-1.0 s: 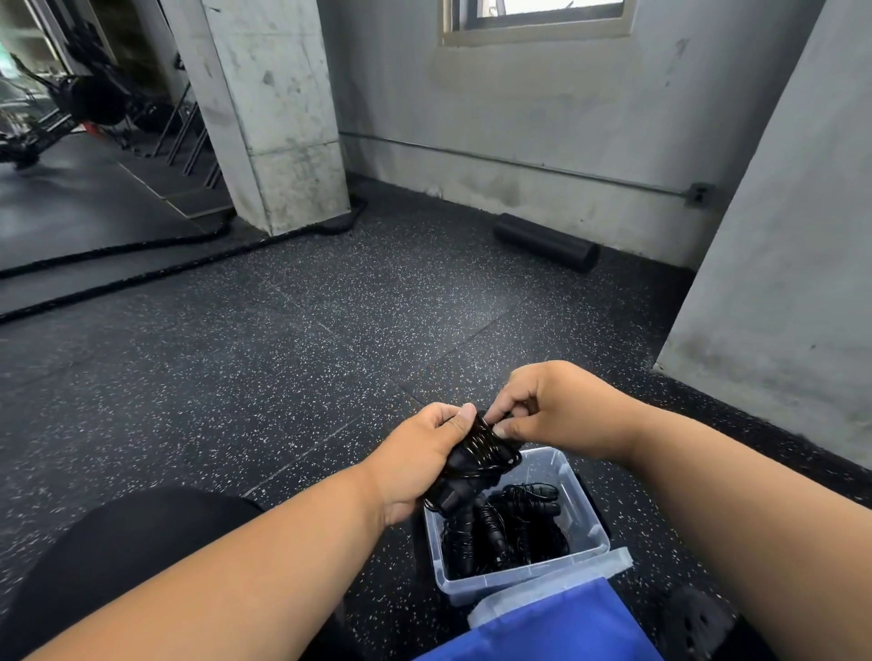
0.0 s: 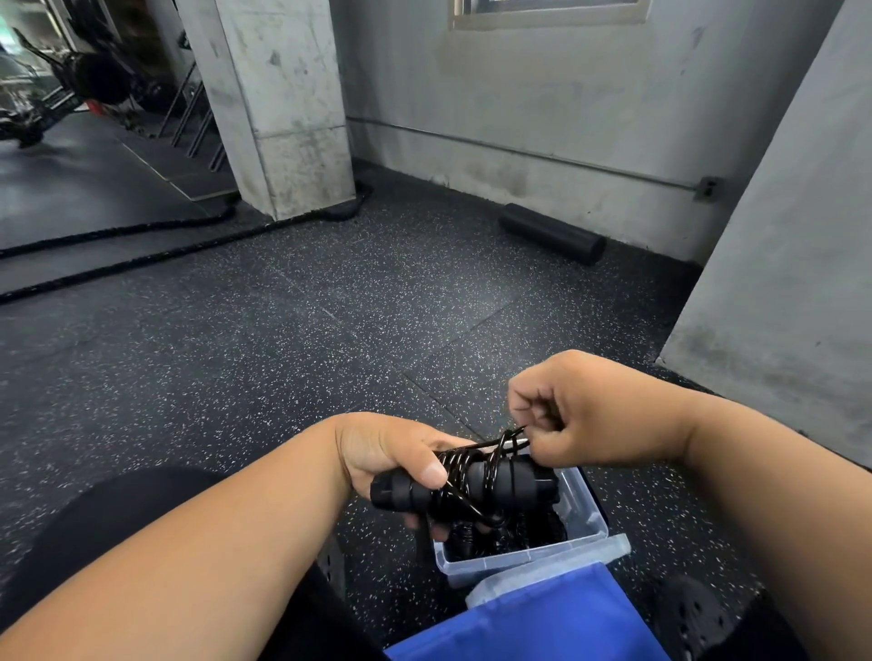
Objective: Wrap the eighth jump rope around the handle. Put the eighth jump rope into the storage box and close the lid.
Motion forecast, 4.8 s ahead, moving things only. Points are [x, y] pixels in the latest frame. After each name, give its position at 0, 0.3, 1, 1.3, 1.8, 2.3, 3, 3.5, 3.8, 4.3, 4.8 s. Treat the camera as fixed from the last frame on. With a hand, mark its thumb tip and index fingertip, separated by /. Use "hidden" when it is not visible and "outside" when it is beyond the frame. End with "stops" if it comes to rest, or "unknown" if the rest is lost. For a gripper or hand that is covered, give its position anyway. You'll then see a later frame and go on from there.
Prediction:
black jump rope: [466, 487] [479, 486] [470, 460] [481, 463] [506, 428] [551, 483] [533, 511] [530, 511] [529, 516] stops
left hand: [457, 489]/[511, 481] [498, 466]/[520, 467] [493, 431]/[493, 446] [511, 436]/[485, 440] [531, 440]/[503, 409] [510, 449]/[490, 434] [504, 448]/[486, 440] [498, 447]/[481, 440] [498, 450]/[480, 442] stops
right hand: [541, 436]/[546, 431] [523, 427]/[525, 421] [511, 401]/[505, 397] [512, 410]/[499, 408] [509, 409]/[510, 422] [555, 473]/[573, 474] [553, 499]/[557, 493] [564, 513]/[559, 516] [561, 517]/[554, 505] [563, 508]/[553, 504] [550, 519]/[552, 525]

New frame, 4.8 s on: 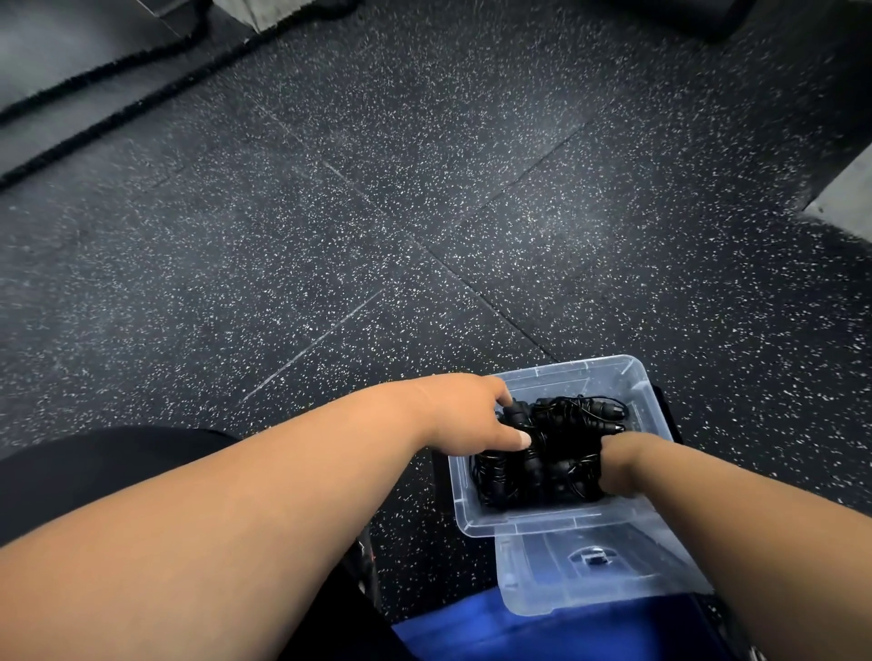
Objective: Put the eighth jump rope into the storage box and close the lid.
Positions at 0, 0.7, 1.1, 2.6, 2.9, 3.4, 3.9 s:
black jump rope: [572, 474] [589, 508] hidden hidden hidden hidden hidden
clear plastic lid with black handle: [594, 559] [594, 559] [581, 565] [551, 448] [546, 442] [542, 421] [543, 420]
clear plastic storage box: [556, 447] [556, 447] [556, 447] [553, 466] [549, 457] [543, 435] [544, 434]
left hand: [530, 439]/[509, 403] [514, 480]/[498, 429] [500, 526]/[486, 462] [453, 465]/[448, 471] [448, 454]/[454, 460] [457, 403]/[420, 384] [456, 395]/[433, 399]
right hand: [610, 478]/[612, 476] [570, 632]/[568, 581] [570, 586]/[582, 571] [656, 422]/[649, 420] [649, 420]/[644, 416] [636, 421]/[681, 442] [645, 416]/[668, 444]

